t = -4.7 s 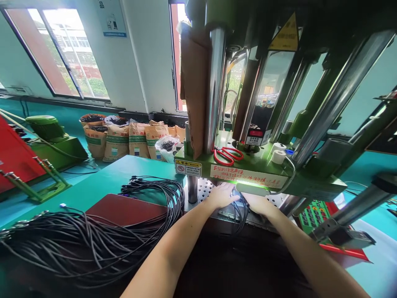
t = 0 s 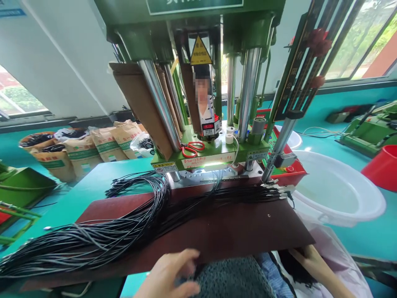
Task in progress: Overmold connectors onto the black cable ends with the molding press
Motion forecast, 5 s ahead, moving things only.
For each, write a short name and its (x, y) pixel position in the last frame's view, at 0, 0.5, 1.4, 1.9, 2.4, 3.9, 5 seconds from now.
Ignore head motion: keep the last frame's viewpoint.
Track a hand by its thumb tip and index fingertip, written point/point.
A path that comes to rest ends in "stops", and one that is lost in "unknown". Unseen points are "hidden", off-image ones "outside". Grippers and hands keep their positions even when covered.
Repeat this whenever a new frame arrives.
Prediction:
bunch of black cables with connectors: hidden (232, 192) (238, 233) (272, 216) (301, 218) (241, 225) (248, 240)
left hand: (205, 271)/(207, 242) (235, 193)/(235, 192) (241, 240)/(235, 245) (277, 209)/(276, 214) (317, 208)/(313, 212) (243, 207)/(244, 213) (265, 215)/(257, 215)
right hand: (289, 244)/(284, 233) (307, 252)/(305, 229) (266, 200)/(256, 195) (295, 203)/(284, 192) (309, 203)/(296, 184) (237, 190)/(229, 187) (268, 207)/(258, 200)

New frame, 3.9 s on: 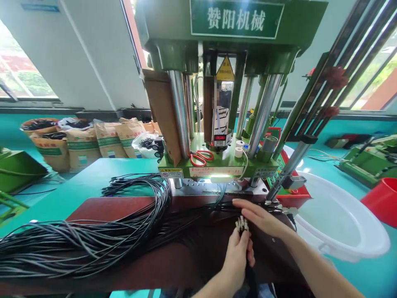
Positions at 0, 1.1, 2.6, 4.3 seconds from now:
metal connector holder bar: hidden (261, 214) (252, 217) (250, 223)
bunch of black cables with connectors: (244, 247) (252, 265) (248, 271) (243, 278)
left hand: (249, 227)/(248, 233) (272, 240)/(262, 238) (265, 238)/(256, 243) (249, 227)/(242, 232)
right hand: (243, 207)/(234, 202) (274, 230)/(263, 220) (267, 239)/(258, 225) (265, 240)/(256, 228)

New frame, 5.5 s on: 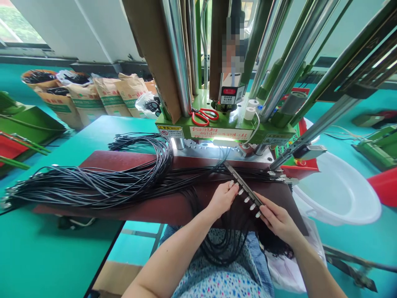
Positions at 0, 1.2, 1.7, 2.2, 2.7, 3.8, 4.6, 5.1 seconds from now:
metal connector holder bar: hidden (239, 192) (238, 191) (239, 191) (234, 183) (246, 180) (254, 167) (243, 169)
bunch of black cables with connectors: (233, 228) (228, 230) (228, 229) (231, 234) (237, 218) (240, 214) (248, 201) (239, 201)
left hand: (241, 183)/(235, 193) (230, 183)/(225, 193) (226, 190)/(224, 196) (228, 193)/(226, 199) (205, 189)/(208, 190) (219, 180)/(221, 181) (227, 172)/(227, 170) (219, 176)/(220, 174)

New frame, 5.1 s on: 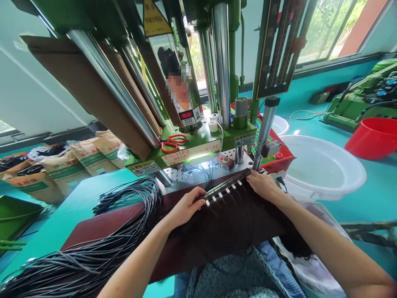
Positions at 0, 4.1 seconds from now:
metal connector holder bar: (227, 182) (231, 194)
bunch of black cables with connectors: (208, 178) (203, 191)
bunch of black cables with connectors: (234, 215) (233, 229)
left hand: (205, 200)/(207, 196) (207, 191)/(207, 198)

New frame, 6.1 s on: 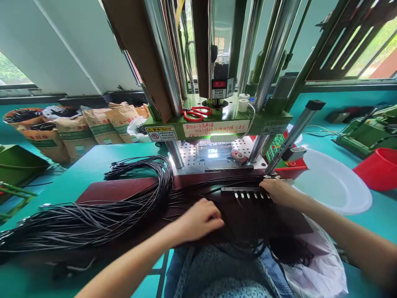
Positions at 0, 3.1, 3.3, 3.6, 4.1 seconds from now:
metal connector holder bar: (243, 190) (221, 149) stops
bunch of black cables with connectors: (251, 222) (227, 165) stops
left hand: (222, 220)/(220, 221) (213, 147)/(211, 145) stops
right hand: (274, 191)/(265, 193) (222, 147)/(223, 147) (221, 147)/(222, 147) (223, 147)/(221, 147) (220, 146)/(220, 144)

